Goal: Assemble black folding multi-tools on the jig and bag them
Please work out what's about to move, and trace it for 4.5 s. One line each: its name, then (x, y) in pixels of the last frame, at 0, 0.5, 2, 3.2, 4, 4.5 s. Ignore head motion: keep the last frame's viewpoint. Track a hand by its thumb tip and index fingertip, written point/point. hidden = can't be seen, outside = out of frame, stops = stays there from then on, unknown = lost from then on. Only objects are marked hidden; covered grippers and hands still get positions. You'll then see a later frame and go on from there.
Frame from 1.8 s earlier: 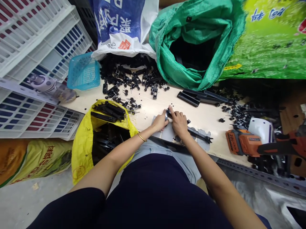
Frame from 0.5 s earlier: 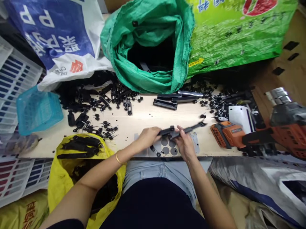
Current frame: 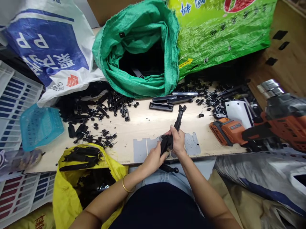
black folding arm assembly: (168, 141) (167, 145) (163, 170) (157, 155) (151, 135) (150, 109)
black plastic channel housing: (161, 107) (161, 107) (161, 107) (161, 107) (161, 107) (182, 133)
left hand: (170, 153)/(167, 145) (165, 139)/(172, 141) (156, 174)/(154, 165) (154, 160)/(158, 141) (157, 146)/(151, 123) (163, 112)/(167, 106)
right hand: (171, 125)/(168, 134) (174, 131)/(167, 137) (169, 175)/(177, 171) (165, 154)/(173, 151) (154, 118)/(153, 114) (184, 135)/(186, 134)

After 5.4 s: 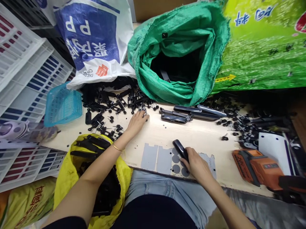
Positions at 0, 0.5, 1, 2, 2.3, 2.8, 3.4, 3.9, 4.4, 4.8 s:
black plastic channel housing: (181, 151) (179, 150) (177, 151) (179, 151) (178, 151) (177, 150) (176, 151) (176, 151) (177, 157) (178, 156)
short black ball-end link: (143, 111) (167, 144) (171, 144) (172, 144) (172, 145) (171, 145) (168, 147) (169, 145) stops
left hand: (142, 119)/(148, 117) (169, 147)/(168, 143) (170, 145)/(171, 140) (172, 146)/(171, 141) (172, 146)/(171, 141) (171, 145)/(170, 143) (171, 144)/(170, 143) (172, 145)/(173, 142) (168, 146)/(171, 142) (168, 145)/(171, 142)
right hand: (184, 157)/(186, 155) (178, 154)/(180, 145) (176, 154)/(176, 141) (177, 154)/(177, 141) (177, 154)/(177, 141) (175, 154)/(175, 141) (176, 155)/(174, 140) (175, 155)/(174, 140) (233, 99)/(232, 99) (237, 95)/(233, 96)

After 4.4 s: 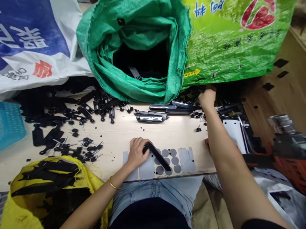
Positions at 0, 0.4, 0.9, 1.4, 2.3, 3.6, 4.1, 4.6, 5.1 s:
black plastic channel housing: (159, 157) (159, 156) (150, 148) (162, 152) (160, 161) (166, 165) (162, 165) (160, 156) (158, 149)
short black ball-end link: (146, 148) (146, 147) (137, 147) (150, 175) (163, 195) (171, 196) (162, 199) (153, 186) (143, 168)
long black forked arm: hidden hidden (170, 166) (176, 156) (206, 194) (187, 173) (182, 178) (187, 169) (181, 160)
left hand: (148, 147)/(150, 143) (148, 147)/(151, 143) (137, 148)/(135, 139) (161, 152)/(161, 149) (165, 163)/(166, 155) (166, 171)/(167, 159) (163, 173)/(167, 160) (160, 164)/(163, 155) (154, 148)/(159, 144)
right hand: (201, 90)/(201, 90) (205, 86)/(202, 87) (181, 153)/(173, 151) (169, 143)/(171, 145) (179, 146)/(173, 153) (178, 144)/(174, 154) (174, 144)/(172, 154) (176, 146)/(171, 153) (163, 152)/(162, 143)

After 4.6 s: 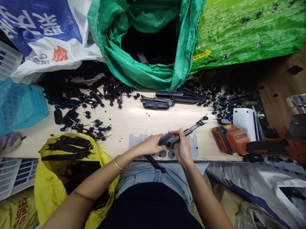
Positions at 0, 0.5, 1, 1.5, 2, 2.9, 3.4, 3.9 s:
black plastic channel housing: (164, 139) (162, 134) (160, 133) (160, 132) (160, 132) (162, 132) (160, 132) (162, 130)
short black ball-end link: (156, 164) (147, 149) (144, 148) (148, 141) (148, 141) (149, 142) (148, 142) (151, 147)
long black forked arm: (187, 131) (183, 134) (179, 141) (179, 141) (179, 141) (179, 141) (179, 141) (186, 141)
black-headed metal pin: hidden hidden hidden (140, 97) (135, 115) (146, 130) hidden hidden
black-headed metal pin: hidden hidden hidden (211, 101) (208, 111) (179, 135) hidden hidden
left hand: (164, 147)/(167, 140) (159, 133)/(164, 130) (158, 132)/(165, 130) (139, 108)/(147, 103) (136, 112)/(137, 108) (147, 131)/(150, 127) (148, 131)/(150, 127) (158, 134)/(159, 130)
right hand: (181, 130)/(175, 137) (168, 138)/(167, 129) (184, 130)/(184, 122) (210, 98)/(214, 95) (208, 110)/(213, 109) (182, 134)/(181, 133) (175, 134)/(172, 133) (182, 138)/(184, 134)

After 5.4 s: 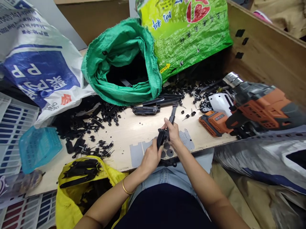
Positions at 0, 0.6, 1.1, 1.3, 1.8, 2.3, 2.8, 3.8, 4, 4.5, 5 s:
black plastic channel housing: (161, 138) (158, 147) (155, 148) (154, 148) (159, 135) (150, 130) (159, 146) (147, 155) (155, 149) (150, 120) (144, 112)
short black ball-end link: (168, 163) (168, 168) (160, 171) (162, 171) (156, 158) hidden hidden hidden hidden hidden hidden
long black forked arm: (172, 118) (170, 118) (169, 123) (166, 123) (177, 116) (162, 124) hidden hidden hidden hidden hidden
black plastic channel housing: (153, 102) (153, 102) (153, 102) (153, 102) (153, 102) (153, 102) (153, 102) (153, 102) (153, 102) (160, 100) (170, 94)
left hand: (160, 145)/(159, 142) (155, 132)/(165, 142) (152, 133)/(160, 149) (150, 134)/(161, 147) (162, 159)/(157, 131) (148, 135)/(149, 127) (148, 139)/(150, 138) (150, 169)/(145, 139) (161, 156)/(153, 132) (156, 127)/(155, 111) (153, 113)/(149, 101)
right hand: (165, 118)/(163, 127) (162, 118)/(163, 129) (158, 123)/(156, 133) (155, 123)/(153, 134) (166, 114)/(162, 124) (165, 124)/(169, 131) (171, 146)/(174, 146) (158, 137)/(147, 139) (153, 130)/(144, 128) (167, 102)/(163, 96) (167, 104)/(166, 99)

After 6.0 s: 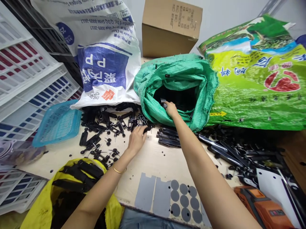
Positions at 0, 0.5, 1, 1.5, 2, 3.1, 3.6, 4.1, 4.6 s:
black plastic channel housing: (208, 142) (208, 142) (218, 152) (187, 184) (182, 178) (175, 186) (175, 187) (174, 199) (176, 197)
short black ball-end link: (145, 130) (160, 161) (160, 160) (162, 169) (164, 175) (171, 180) (171, 183) (167, 181) (167, 180)
left hand: (145, 132)/(148, 127) (161, 162)/(163, 156) (162, 162)/(163, 157) (164, 170)/(164, 165) (167, 176)/(169, 169) (173, 183)/(177, 176) (173, 182)/(177, 175) (170, 181)/(173, 175) (170, 178)/(173, 172)
right hand: (167, 107)/(164, 103) (194, 126)/(192, 125) (216, 150)/(220, 152) (191, 199)/(183, 199) (180, 183)/(181, 169) (175, 191)/(176, 173) (175, 192)/(176, 172) (186, 186)/(185, 172) (234, 135)/(235, 137)

